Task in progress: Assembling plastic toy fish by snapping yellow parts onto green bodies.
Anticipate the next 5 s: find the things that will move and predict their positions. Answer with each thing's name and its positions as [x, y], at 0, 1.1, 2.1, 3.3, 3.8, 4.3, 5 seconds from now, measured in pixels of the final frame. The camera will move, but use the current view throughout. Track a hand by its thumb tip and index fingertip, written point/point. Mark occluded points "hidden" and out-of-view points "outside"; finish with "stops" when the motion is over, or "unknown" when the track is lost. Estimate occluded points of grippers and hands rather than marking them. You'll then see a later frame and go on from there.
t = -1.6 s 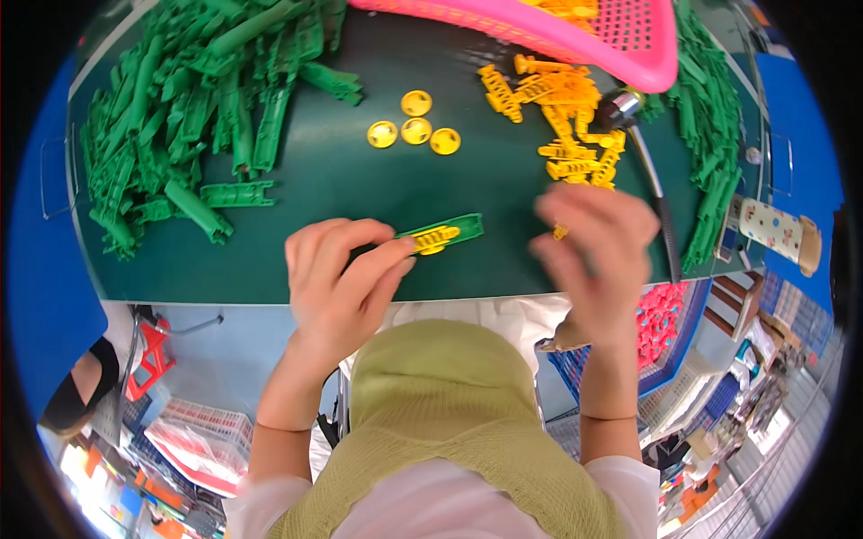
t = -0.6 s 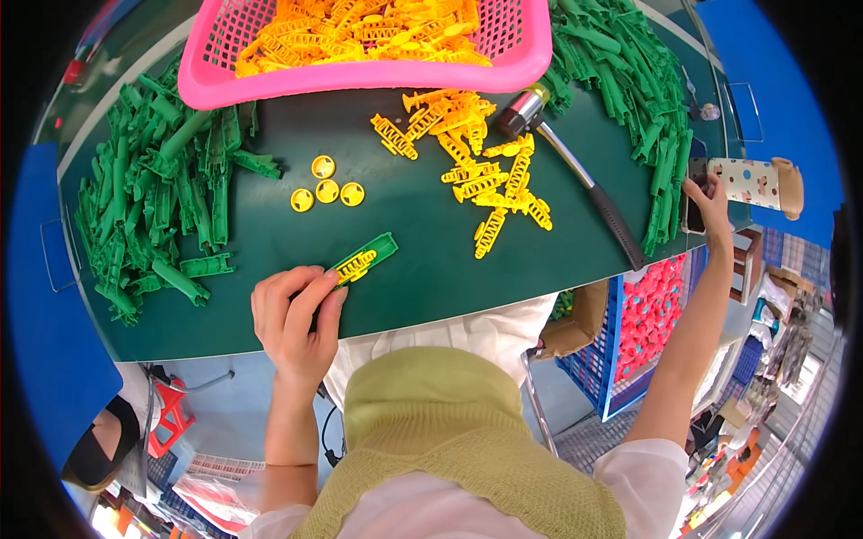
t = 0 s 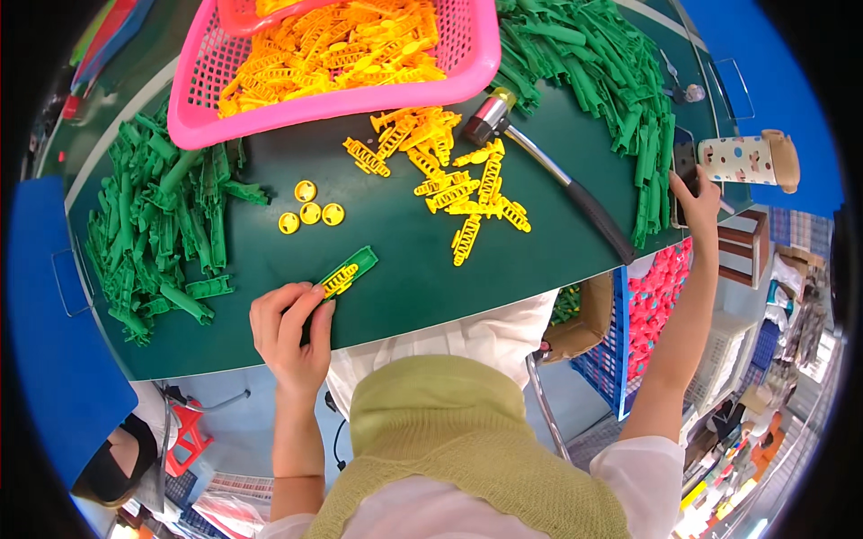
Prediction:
green fish body with yellow insert: [345, 275] [285, 256] stops
green plastic fish body: [208, 287] [208, 287] hidden [402, 299] [409, 297] [418, 298] [394, 254]
yellow plastic spring insert: [514, 214] [504, 205] [500, 214] [508, 220] [505, 215] [460, 296] [476, 271]
left hand: [326, 302]/[320, 292] [266, 286]/[252, 265] [184, 304]/[183, 275] [369, 307]/[379, 298] [367, 320]/[359, 296] [398, 321]/[390, 291] [413, 323]/[409, 297]
right hand: [670, 178]/[697, 168] [500, 241]/[501, 208] [489, 231]/[498, 208] [490, 240]/[517, 232] [504, 238]/[523, 231] [462, 314]/[466, 286] [478, 290]/[483, 253]

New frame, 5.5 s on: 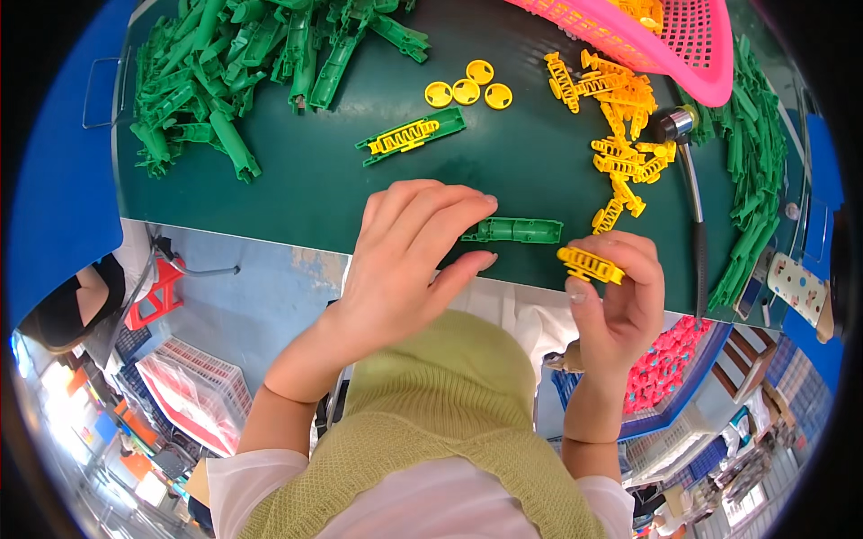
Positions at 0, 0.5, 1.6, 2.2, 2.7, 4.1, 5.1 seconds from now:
green plastic fish body: [512, 230] [478, 235] [491, 230] [494, 232] [496, 230] [391, 147] [391, 147]
yellow plastic spring insert: [591, 264] [505, 243] [530, 242] [503, 233] [500, 231] [380, 148] [380, 148]
green plastic fish body: [333, 67] [333, 67] [333, 67] [333, 67] [333, 67] [333, 67] [502, 206]
yellow plastic spring insert: hidden hidden hidden hidden hidden [615, 208] [598, 222]
left hand: [476, 256]/[489, 207] [475, 253]/[490, 215] [479, 254]/[491, 216] [480, 251]/[491, 219] [479, 249]/[488, 221] [351, 165]/[340, 144] [477, 282]/[467, 241]
right hand: [560, 284]/[598, 245] [514, 266]/[518, 241] [521, 273]/[540, 224] [520, 258]/[522, 238] [514, 255]/[516, 238] [550, 249]/[548, 229] [613, 244]/[605, 216]

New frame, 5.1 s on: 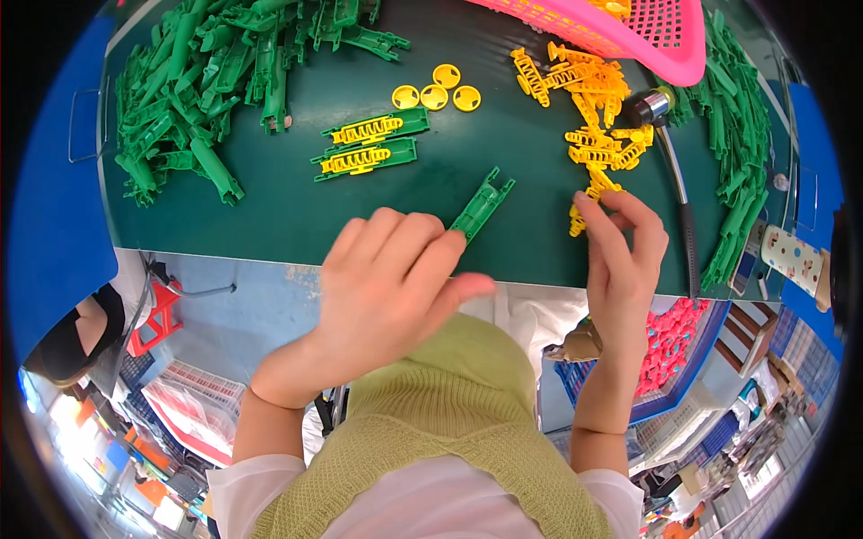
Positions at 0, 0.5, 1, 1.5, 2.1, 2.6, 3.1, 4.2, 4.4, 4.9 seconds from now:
green plastic fish body: [480, 206] [500, 244] [498, 239] [491, 238] [464, 236] [473, 233] [470, 234] [373, 184] stops
yellow plastic spring insert: [581, 213] [573, 225] [555, 231] [582, 244] [485, 233] [500, 237] [476, 236] [363, 185] stops
green plastic fish body: [216, 171] [216, 171] [216, 171] [216, 171] [216, 171] [216, 171] [216, 171] [214, 161] [204, 168] [471, 250]
yellow plastic spring insert: [605, 182] [605, 182] [605, 182] [605, 182] [605, 182] [605, 182] [605, 182] [605, 182] [599, 176] [579, 203]
left hand: [463, 282]/[450, 243] [453, 248]/[495, 220] [462, 261]/[476, 221] [465, 259]/[474, 221] [464, 252]/[466, 222] [464, 253]/[469, 216] [465, 252]/[469, 223] [243, 172]/[213, 158] [219, 189]/[191, 172] [418, 260]/[454, 228]
right hand: [599, 233]/[588, 206] [568, 243]/[571, 218] [567, 249]/[562, 215] [557, 257]/[579, 216] [507, 250]/[492, 210] [517, 259]/[514, 235] [499, 258]/[491, 235] [539, 224]/[542, 208] [584, 209]/[589, 192] [584, 222]/[590, 213]

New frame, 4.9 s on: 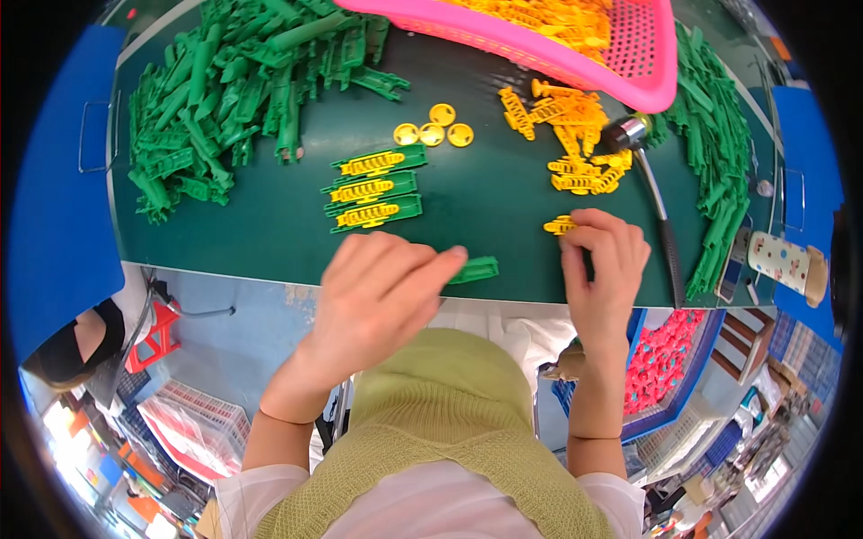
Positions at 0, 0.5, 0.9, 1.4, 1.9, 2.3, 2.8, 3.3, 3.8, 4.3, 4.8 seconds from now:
green plastic fish body: [465, 271] [486, 259] [491, 261] [461, 263] [461, 262] [479, 261] [472, 248] [367, 206] stops
yellow plastic spring insert: [564, 225] [589, 231] [575, 227] [480, 258] [478, 258] [484, 264] [467, 251] [358, 209] stops
green plastic fish body: hidden hidden hidden hidden hidden hidden hidden [291, 126] [238, 152] [429, 258] [489, 264]
yellow plastic spring insert: hidden hidden hidden hidden hidden hidden hidden hidden [578, 184] [563, 219] [524, 262]
left hand: [417, 281]/[450, 251] [438, 267]/[454, 236] [459, 284]/[470, 245] [463, 280]/[467, 237] [461, 280]/[465, 238] [457, 283]/[465, 263] [443, 275]/[448, 265] [306, 181]/[290, 168] [219, 187]/[218, 165] [378, 261]/[377, 241] [459, 281]/[466, 243]
right hand: [569, 243]/[574, 234] [570, 256]/[576, 242] [570, 255]/[573, 235] [503, 284]/[489, 260] [496, 287]/[481, 261] [494, 286]/[489, 257] [492, 283]/[492, 246] [515, 246]/[513, 229] [566, 222]/[565, 197] [569, 239]/[576, 220] [539, 277]/[539, 254]

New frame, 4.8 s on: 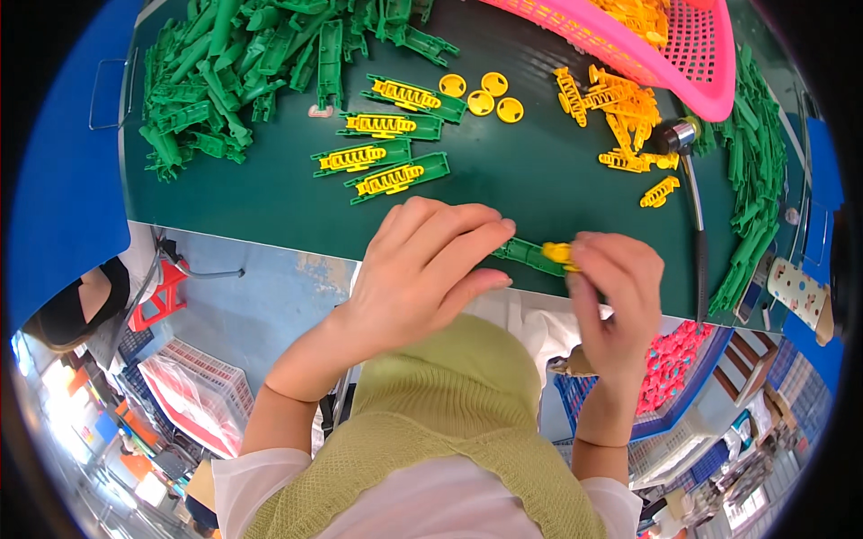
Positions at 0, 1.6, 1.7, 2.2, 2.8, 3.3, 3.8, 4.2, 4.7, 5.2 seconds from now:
green plastic fish body: [526, 253] [448, 192] [429, 182] [421, 186] stops
yellow plastic spring insert: [561, 255] [440, 196] [419, 186] [411, 189] stops
bunch of yellow discs: [481, 98] [481, 98] [481, 98] [499, 119] [507, 162] [643, 229] [651, 238] [658, 246] stops
green plastic fish body: [330, 65] [330, 65] [330, 65] [332, 45] [306, 64] [524, 253] [525, 241] [522, 241] [522, 241] [510, 244]
yellow plastic spring insert: [659, 193] [659, 193] [659, 193] [659, 193] [659, 193] [659, 193] [654, 181] [617, 185] [598, 197] [539, 247]
left hand: [490, 268]/[504, 228] [411, 229]/[422, 211] [392, 211]/[391, 181] [333, 80]/[318, 69] [299, 118]/[285, 101] [470, 259]/[490, 233] [482, 263]/[494, 235] [471, 253]/[480, 234] [471, 258]/[482, 238] [490, 264]/[503, 227]
right hand: [572, 273]/[578, 249] [541, 244]/[543, 207] [510, 187]/[504, 133] [497, 154]/[502, 111] [506, 213]/[494, 172] [627, 243]/[631, 232] [646, 196]/[661, 189] [632, 205]/[648, 191] [601, 209]/[613, 190] [557, 262]/[565, 232]

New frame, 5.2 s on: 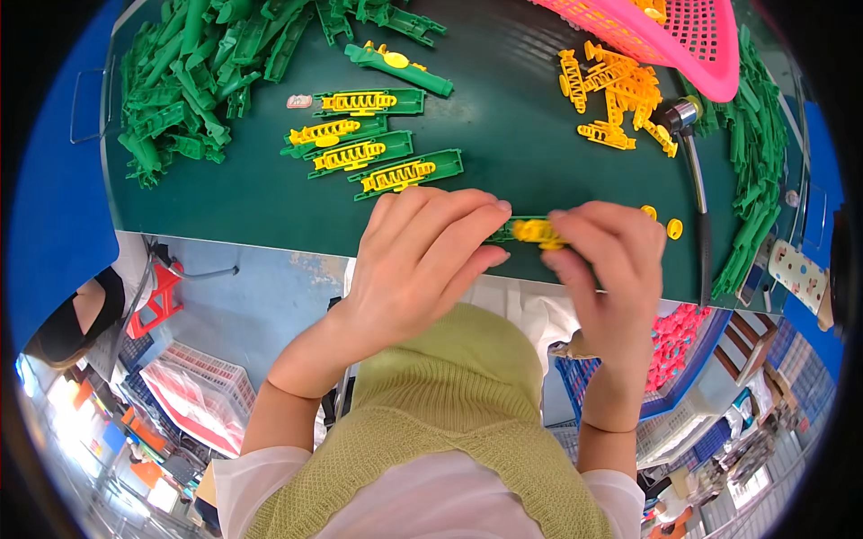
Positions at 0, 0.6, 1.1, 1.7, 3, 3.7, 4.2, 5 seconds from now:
green fish body with yellow insert: [399, 69] [399, 69] [399, 69] [404, 70] [428, 71] stops
green plastic fish body: [507, 230] [510, 227] [505, 229] [475, 211] [484, 200] stops
yellow plastic spring insert: [538, 233] [520, 234] [509, 235] [472, 213] stops
green plastic fish body: [414, 26] [414, 26] [414, 26] [414, 26] [434, 22] [535, 252] [515, 221] [558, 253]
yellow plastic spring insert: [607, 135] [607, 135] [607, 135] [607, 135] [607, 135] [622, 159] [595, 200] [611, 224]
left hand: [486, 252]/[500, 214] [480, 248]/[499, 234] [475, 256]/[501, 236] [350, 73]/[365, 39] [430, 50]/[455, 10] [499, 262]/[527, 223] [459, 239]/[480, 210] [521, 278]/[551, 242]
right hand: [557, 248]/[565, 217] [531, 253]/[530, 223] [524, 252]/[526, 227] [506, 229]/[505, 188] [594, 203]/[600, 186] [621, 193]/[639, 171] [613, 231]/[613, 206] [605, 242]/[619, 212]

